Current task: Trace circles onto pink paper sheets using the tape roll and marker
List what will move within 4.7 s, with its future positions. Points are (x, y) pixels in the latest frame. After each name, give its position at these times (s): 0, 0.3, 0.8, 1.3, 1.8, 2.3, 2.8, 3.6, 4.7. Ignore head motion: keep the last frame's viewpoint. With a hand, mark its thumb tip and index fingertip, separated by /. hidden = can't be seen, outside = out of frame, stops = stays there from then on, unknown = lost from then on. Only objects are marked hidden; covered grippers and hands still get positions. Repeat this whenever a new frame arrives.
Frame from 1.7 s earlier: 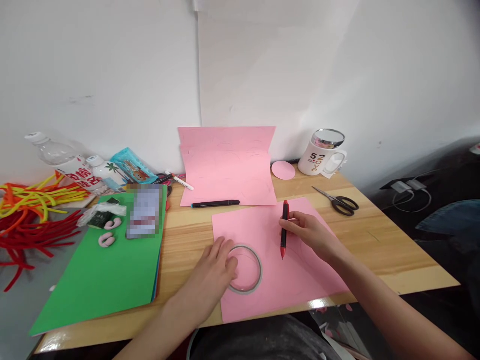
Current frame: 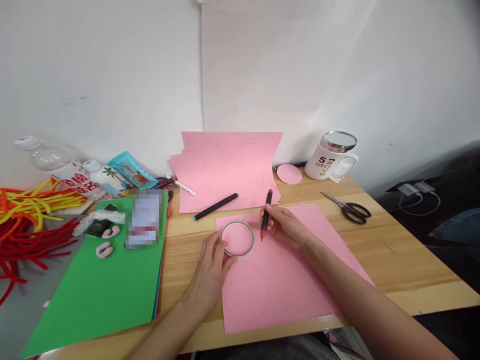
black marker with red ends: (266, 214) (264, 214) (263, 215) (268, 205) (266, 204) (263, 204) (237, 199) (245, 198) (279, 220)
left hand: (231, 255)/(230, 246) (229, 255)/(221, 234) (227, 252)/(213, 230) (235, 252)/(247, 242) (241, 247)/(248, 237) (236, 248)/(251, 236) (240, 247)/(249, 234) (240, 246)/(249, 236) (247, 245)/(248, 246)
right hand: (266, 204)/(261, 217) (264, 203)/(260, 217) (262, 205)/(260, 218) (269, 199)/(263, 205) (267, 200)/(261, 204) (260, 202)/(260, 203) (230, 202)/(235, 198) (238, 202)/(242, 197) (271, 215)/(270, 220)

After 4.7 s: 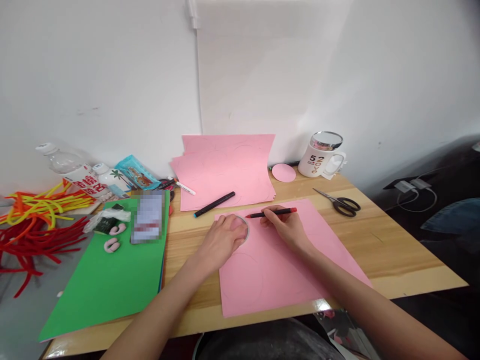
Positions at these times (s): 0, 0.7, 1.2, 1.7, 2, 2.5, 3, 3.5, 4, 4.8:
black marker with red ends: (271, 213) (279, 241) (263, 275) (256, 268) (267, 265) (270, 270) (239, 277) (247, 283) (295, 218) (203, 213)
left hand: (244, 238)/(245, 239) (236, 240)/(245, 239) (237, 241)/(247, 233) (237, 242)/(246, 233) (237, 240)/(246, 233) (237, 242)/(247, 232) (234, 240)/(242, 232) (233, 239)/(242, 233) (226, 240)/(239, 240) (232, 245)/(247, 235)
right hand: (263, 209)/(264, 214) (268, 238)/(271, 244) (254, 274)/(250, 269) (250, 269)/(238, 264) (262, 267)/(249, 264) (264, 271)/(252, 262) (246, 278)/(227, 268) (253, 285)/(235, 281) (288, 216)/(283, 218) (202, 216)/(204, 219)

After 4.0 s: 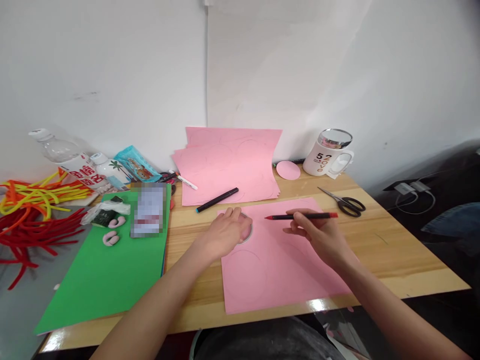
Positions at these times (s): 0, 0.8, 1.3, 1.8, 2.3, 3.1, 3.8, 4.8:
white tape roll: (237, 228) (236, 229) (236, 230) (235, 226) (236, 226) (238, 224) (272, 217) (273, 216)
black marker with red ends: (301, 216) (206, 208) (205, 211) (224, 193) (252, 190) (290, 194) (297, 191) (296, 182)
left hand: (229, 236)/(242, 236) (235, 242)/(250, 232) (235, 242)/(248, 231) (237, 240)/(249, 224) (231, 240)/(249, 229) (240, 241)/(237, 244) (269, 234)/(275, 232) (275, 227)/(273, 229)
right hand: (295, 214)/(288, 216) (205, 211)/(208, 214) (204, 213)/(206, 215) (221, 194)/(225, 196) (247, 190)/(251, 193) (287, 186)/(285, 194) (292, 179)/(290, 189) (294, 181)/(296, 183)

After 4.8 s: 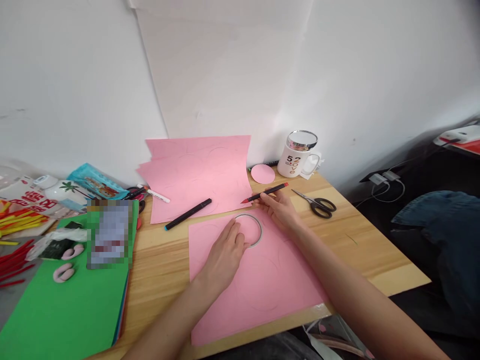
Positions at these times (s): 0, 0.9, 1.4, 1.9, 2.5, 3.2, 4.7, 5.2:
black marker with red ends: (265, 193) (257, 196) (254, 197) (242, 199) (260, 196) (288, 222) (272, 288) (259, 291)
left hand: (247, 243)/(246, 244) (244, 243)/(259, 231) (244, 242)/(259, 233) (244, 243)/(257, 234) (241, 247)/(258, 235) (249, 240)/(254, 240) (243, 239)/(256, 240) (249, 243)/(261, 235)
right hand: (261, 193)/(267, 192) (256, 196)/(259, 194) (251, 197)/(257, 193) (238, 200)/(241, 191) (255, 197)/(262, 192) (282, 221)/(291, 217) (264, 278)/(256, 269) (260, 287)/(242, 276)

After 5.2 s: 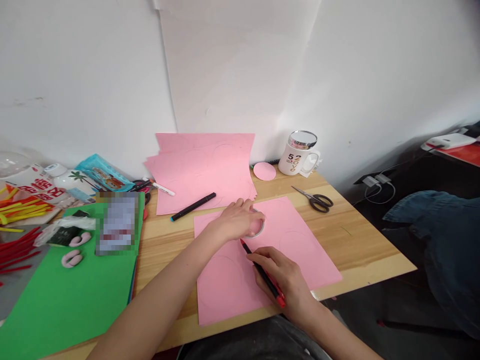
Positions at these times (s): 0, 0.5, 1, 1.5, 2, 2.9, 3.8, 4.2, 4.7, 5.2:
black marker with red ends: (263, 273) (271, 270) (266, 273) (246, 265) (293, 256) (224, 201) (219, 198) (241, 186) (320, 222) (305, 238)
left hand: (252, 232)/(263, 225) (251, 234)/(263, 226) (250, 233)/(264, 225) (249, 233)/(263, 224) (246, 230)/(258, 228) (254, 236)/(262, 222) (256, 237)/(261, 221) (255, 241)/(259, 228) (249, 236)/(256, 233) (244, 233)/(248, 239)
right hand: (263, 270)/(247, 260) (271, 269)/(253, 258) (268, 272)/(248, 258) (256, 262)/(234, 248) (279, 255)/(271, 248) (222, 204)/(220, 204) (218, 202)/(226, 205) (236, 188)/(244, 192) (312, 220)/(305, 211) (312, 242)/(297, 228)

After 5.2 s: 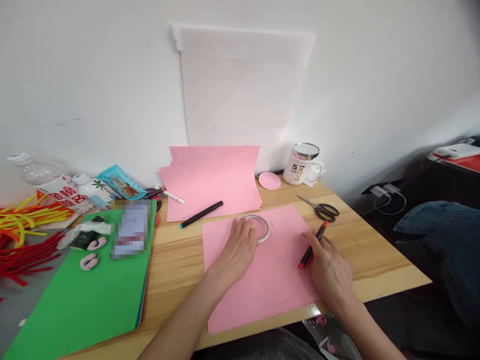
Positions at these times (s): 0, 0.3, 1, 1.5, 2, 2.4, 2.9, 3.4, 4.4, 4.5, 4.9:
white tape roll: (254, 229) (224, 206) (169, 201) (201, 200) (205, 203) (221, 229) (221, 242) (223, 240) stops
black marker with red ends: (313, 246) (326, 237) (278, 174) (259, 171) (261, 181) (261, 221) (246, 239) (246, 239) (252, 212) (248, 204) (242, 210)
pink paper sheet with traced circles: (264, 266) (266, 265) (227, 174) (216, 172) (215, 185) stops
left hand: (253, 240)/(256, 246) (219, 218)/(220, 218) (181, 216)/(181, 215) (204, 217)/(207, 217) (206, 217)/(210, 217) (214, 243)/(221, 246) (213, 258)/(208, 242) (214, 257)/(205, 240) (224, 256)/(233, 236) (226, 256)/(234, 236) (228, 258)/(235, 239)
right hand: (320, 250)/(305, 236) (317, 240)/(314, 228) (270, 170)/(271, 168) (251, 171)/(253, 162) (252, 182)/(257, 171) (249, 223)/(249, 217) (238, 244)/(234, 238) (240, 242)/(235, 236) (242, 206)/(236, 207) (242, 198)/(236, 202) (230, 208)/(231, 208)

